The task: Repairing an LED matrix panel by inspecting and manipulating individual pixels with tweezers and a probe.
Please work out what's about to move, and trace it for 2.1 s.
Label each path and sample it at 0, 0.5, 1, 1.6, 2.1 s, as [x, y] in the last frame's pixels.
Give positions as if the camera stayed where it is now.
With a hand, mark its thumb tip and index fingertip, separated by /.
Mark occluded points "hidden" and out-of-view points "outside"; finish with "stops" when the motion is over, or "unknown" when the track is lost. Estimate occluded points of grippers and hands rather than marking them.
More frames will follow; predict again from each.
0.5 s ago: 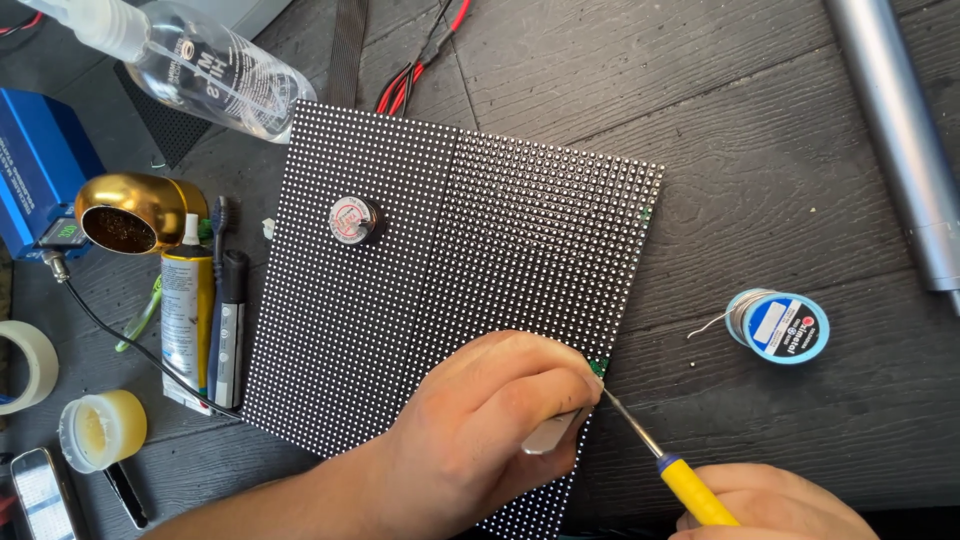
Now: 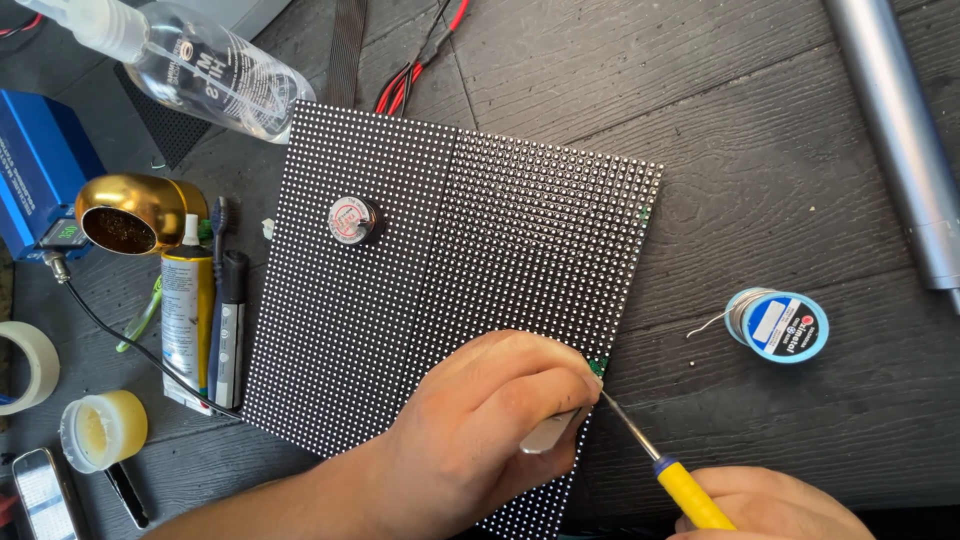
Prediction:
yellow-handled soldering iron: [678, 482] [675, 481] [675, 460] outside outside
metal tweezers: [555, 428] [553, 431] [565, 458] [426, 539] outside
left hand: [584, 432]/[587, 395] [584, 441]/[587, 400] [584, 467]/[600, 454] outside outside
right hand: outside outside [669, 507]/[693, 514] outside outside

